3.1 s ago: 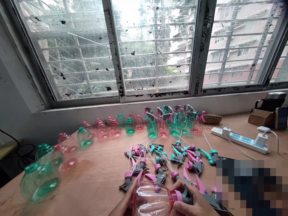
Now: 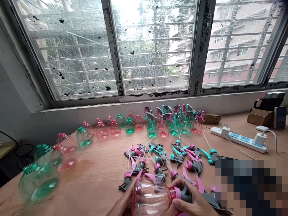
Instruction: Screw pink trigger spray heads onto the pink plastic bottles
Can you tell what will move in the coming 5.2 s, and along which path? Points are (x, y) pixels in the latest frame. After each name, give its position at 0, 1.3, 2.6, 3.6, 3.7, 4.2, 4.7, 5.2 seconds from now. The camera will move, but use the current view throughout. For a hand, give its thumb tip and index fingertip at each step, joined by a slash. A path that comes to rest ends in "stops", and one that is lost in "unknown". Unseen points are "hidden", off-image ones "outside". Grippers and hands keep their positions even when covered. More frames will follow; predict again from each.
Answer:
left hand: outside/(143, 178) outside/(137, 175) outside/(139, 176) outside/(137, 176) outside/(139, 176) outside/(138, 176) outside/(138, 177) outside/(140, 175)

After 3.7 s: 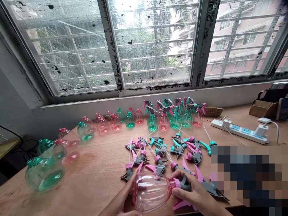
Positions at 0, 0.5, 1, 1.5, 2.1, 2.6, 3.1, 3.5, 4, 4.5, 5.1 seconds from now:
left hand: outside/(139, 168) outside/(138, 168) outside/(138, 169) outside/(140, 167) (143, 212)/(139, 168) (142, 215)/(139, 166) (143, 214)/(138, 167) (143, 210)/(136, 165) outside/(140, 167) stops

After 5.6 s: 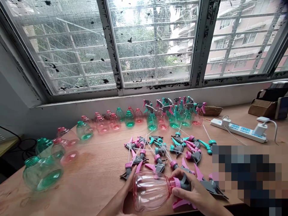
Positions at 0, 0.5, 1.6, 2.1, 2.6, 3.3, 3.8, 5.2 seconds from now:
left hand: outside/(137, 166) outside/(137, 166) (144, 215)/(137, 165) (142, 213)/(136, 166) (142, 210)/(136, 166) (142, 213)/(138, 167) (142, 213)/(137, 166) (143, 209)/(138, 165)

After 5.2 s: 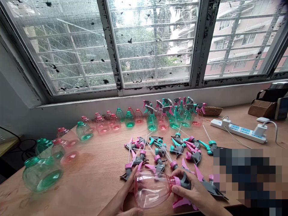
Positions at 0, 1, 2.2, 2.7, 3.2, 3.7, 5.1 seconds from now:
left hand: (143, 210)/(138, 166) (142, 211)/(138, 167) (142, 211)/(135, 166) (142, 210)/(136, 166) (142, 212)/(138, 167) (141, 208)/(139, 167) outside/(141, 169)
right hand: (171, 187)/(173, 182) (171, 188)/(173, 184) (172, 190)/(173, 184) (171, 189)/(173, 183) (171, 189)/(174, 185) (171, 191)/(173, 186) (172, 205)/(171, 186)

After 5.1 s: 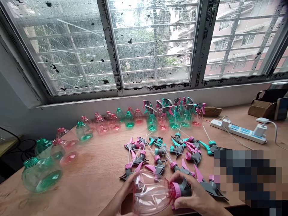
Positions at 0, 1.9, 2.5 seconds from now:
pink plastic bottle: (152, 193) (221, 124) (207, 125)
pink and grey trigger spray head: (184, 190) (234, 111) (211, 110)
left hand: outside/(141, 170) (145, 208)/(148, 173) outside/(154, 181)
right hand: (172, 206)/(171, 186) (229, 108)/(235, 110) (210, 111)/(212, 110)

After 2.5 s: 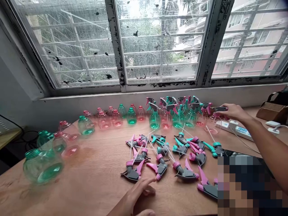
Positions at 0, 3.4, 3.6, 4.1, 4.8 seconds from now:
pink plastic bottle: (117, 119) (110, 160) (114, 163) (115, 162) (119, 163)
pink and grey trigger spray head: (161, 168) hidden (160, 193) (168, 210) (183, 192)
left hand: outside/(156, 180) (120, 165)/(102, 157) (121, 169)/(106, 157) (121, 168)/(110, 152) (121, 172)/(119, 157)

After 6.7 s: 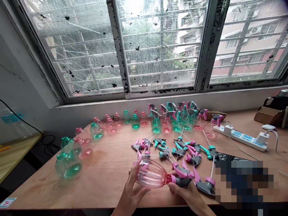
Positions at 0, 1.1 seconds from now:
pink plastic bottle: (152, 175) (157, 179)
pink and grey trigger spray head: (182, 180) (187, 176)
left hand: (146, 188)/(138, 163) (154, 196)/(141, 160)
right hand: (169, 183)/(168, 179) (175, 176)/(173, 173)

